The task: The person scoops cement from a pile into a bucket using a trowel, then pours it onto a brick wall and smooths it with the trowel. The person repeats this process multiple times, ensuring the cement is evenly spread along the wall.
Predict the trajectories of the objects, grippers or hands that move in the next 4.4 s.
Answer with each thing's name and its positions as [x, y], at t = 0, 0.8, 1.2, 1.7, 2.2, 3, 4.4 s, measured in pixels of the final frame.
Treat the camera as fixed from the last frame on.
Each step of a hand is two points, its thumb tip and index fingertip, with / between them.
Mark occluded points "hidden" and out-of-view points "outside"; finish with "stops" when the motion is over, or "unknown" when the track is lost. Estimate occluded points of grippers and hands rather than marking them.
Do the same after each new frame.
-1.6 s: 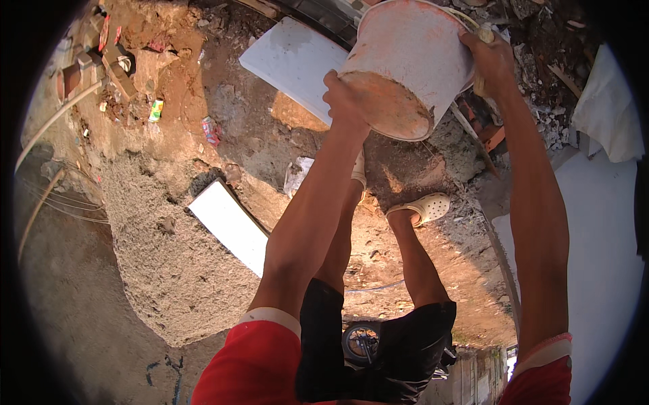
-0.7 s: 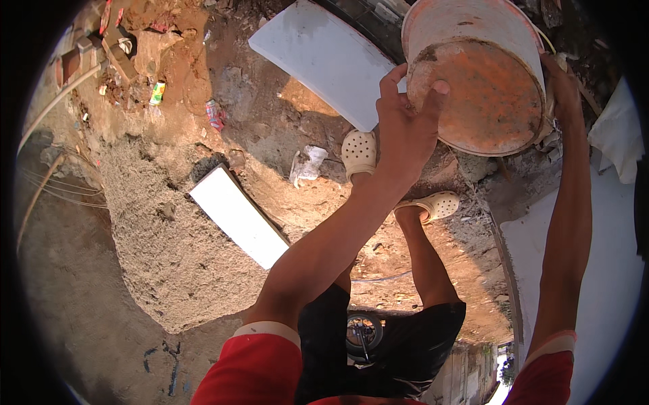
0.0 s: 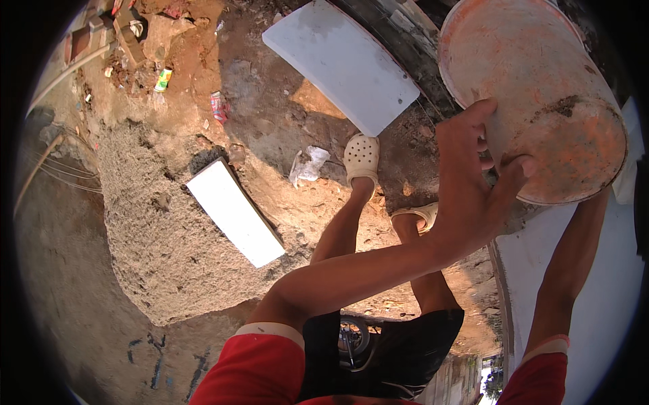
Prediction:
dirty white plastic bucket: [529, 99] [306, 122] [324, 211] [245, 159] [296, 151] stops
metal trowel with wooden handle: [526, 76] [281, 84] [315, 182] [450, 193] [461, 180] [470, 198] [468, 193]
left hand: [518, 156]/[474, 105] [177, 187]/[211, 167] [176, 209]/[205, 231] [156, 174]/[152, 169] [152, 132]/[155, 143] [479, 133]/[489, 130] [480, 116]/[483, 114]
right hand: [579, 91]/[574, 81] [283, 268]/[305, 224] [315, 259]/[331, 239] [434, 212]/[440, 211] [445, 196]/[443, 201] [458, 204]/[450, 195] [464, 199]/[463, 196]

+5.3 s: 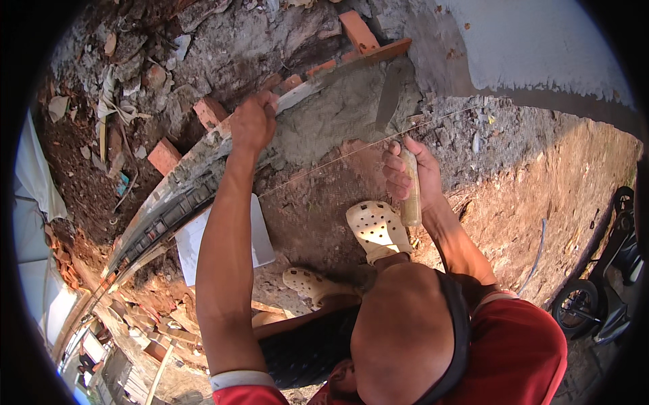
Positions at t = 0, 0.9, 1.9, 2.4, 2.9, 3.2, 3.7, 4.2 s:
metal trowel with wooden handle: [393, 116] [420, 100] [393, 131] [421, 101] [416, 103] [422, 126] [450, 89] [405, 84]
left hand: [271, 105]/[273, 97] [278, 100]/[283, 93] [275, 102]/[280, 94] [276, 100]/[281, 93] [277, 100]/[280, 91] [275, 100]/[282, 87] [280, 98]/[285, 85] [281, 95]/[287, 86]
right hand: [411, 132]/[397, 146] [406, 145]/[416, 133] [415, 188]/[423, 163] [430, 164]/[434, 139] [435, 163]/[438, 137] [451, 192]/[453, 159] [539, 196]/[526, 143] [434, 85]/[430, 78]

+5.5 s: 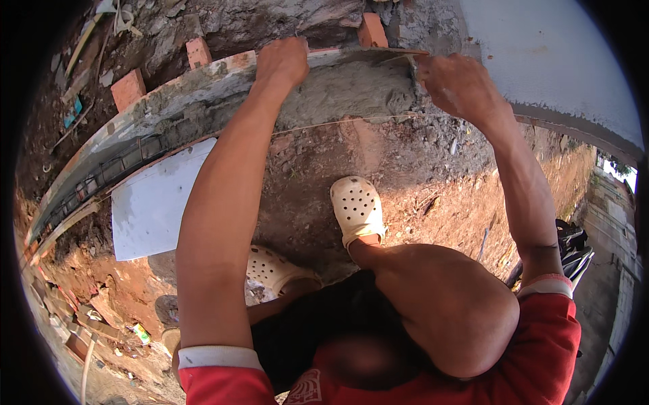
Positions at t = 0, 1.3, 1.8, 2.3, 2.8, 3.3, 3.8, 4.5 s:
metal trowel with wooden handle: [404, 61] [422, 104] [433, 96] [440, 92] [389, 74] [336, 85] [409, 91] [437, 86]
left hand: [297, 59]/[300, 52] [296, 59]/[300, 54] [296, 58]/[301, 53] [296, 58]/[301, 53] [292, 58]/[304, 50] [281, 57]/[301, 51] [283, 55]/[301, 50] [288, 57]/[303, 49]
right hand: [437, 81]/[436, 73] [470, 112]/[469, 111] [470, 107]/[463, 93] [472, 89]/[465, 78] [441, 91]/[438, 76] [388, 77]/[389, 90] [448, 114]/[455, 97] [464, 103]/[466, 97]

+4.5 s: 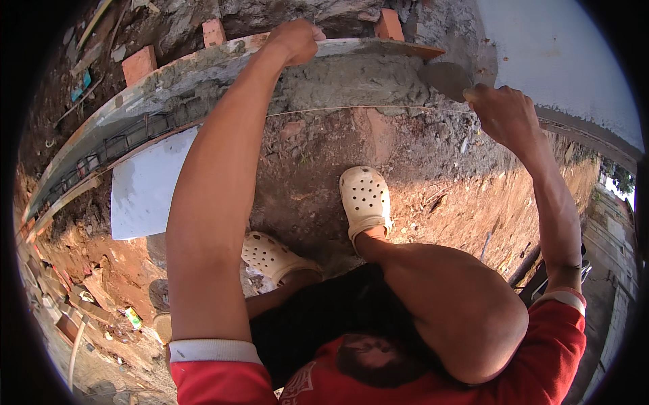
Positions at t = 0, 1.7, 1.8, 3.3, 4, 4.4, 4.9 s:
metal trowel with wooden handle: [452, 83] [367, 35] [368, 35] [305, 136] [59, 216] [81, 298] [107, 324]
orange plastic bucket: hidden hidden hidden hidden [109, 322] [112, 274] [92, 283]
left hand: [305, 44]/[320, 37] [308, 53]/[320, 45] [310, 52]/[320, 44] [107, 103]/[127, 71] [198, 358]/[191, 340] [131, 302]/[145, 303] [130, 314]/[128, 300]
right hand: [478, 102]/[480, 96] [395, 28]/[407, 33] [395, 29]/[408, 34] [358, 178]/[357, 161] [97, 238]/[93, 215] [120, 275]/[107, 269] [137, 321]/[132, 310]

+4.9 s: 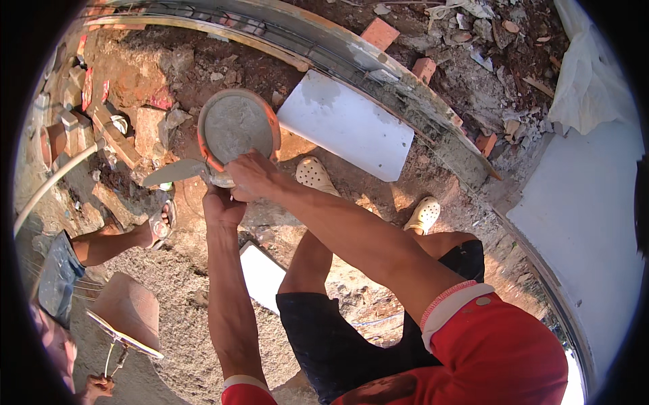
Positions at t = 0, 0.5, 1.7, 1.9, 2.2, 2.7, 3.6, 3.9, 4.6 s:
metal trowel with wooden handle: [187, 172] [215, 184] [492, 114] [488, 111] [505, 91] [527, 90] [488, 23] [531, 31] [458, 16]
orange plastic bucket: [239, 132] [272, 208] [416, 171] [421, 168] [437, 155] [463, 145] [416, 56] [454, 49] [322, 119]
left hand: [215, 178]/[224, 165] [203, 226]/[221, 221] [362, 163]/[383, 156] [370, 165]/[390, 157] [395, 161]/[402, 154] [425, 154]/[434, 153] [412, 38]/[372, 27] [427, 19]/[394, 4] [249, 168]/[249, 169]
right hand: [242, 191]/[236, 178] [280, 294]/[291, 267] [488, 204]/[484, 193] [488, 197]/[485, 186] [494, 160]/[494, 157] [502, 127]/[501, 130] [458, 40]/[455, 43] [495, 42]/[487, 41] [396, 107]/[410, 114]

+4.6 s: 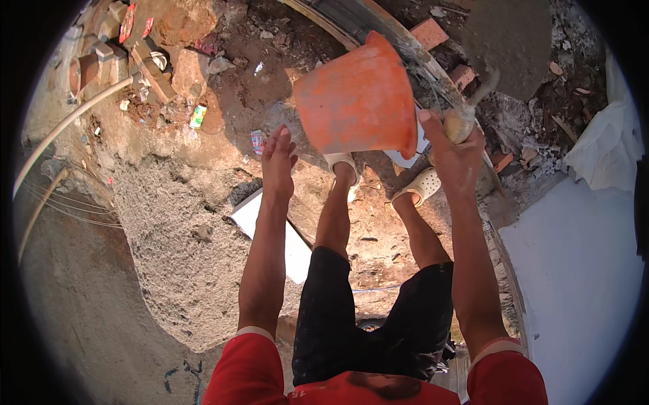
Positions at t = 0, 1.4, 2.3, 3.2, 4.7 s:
metal trowel with wooden handle: [499, 56] [473, 172] [447, 120] [469, 155] [475, 166]
orange plastic bucket: [358, 101] [223, 159] stops
left hand: [285, 129]/[283, 128] [338, 181]/[326, 177] [379, 182]/[373, 178] [390, 182]/[382, 180] [393, 175]/[385, 171]
right hand: [422, 116]/[432, 123] [471, 189]/[475, 189] [452, 137]/[451, 144] [467, 166]/[468, 168] [481, 185]/[484, 180]

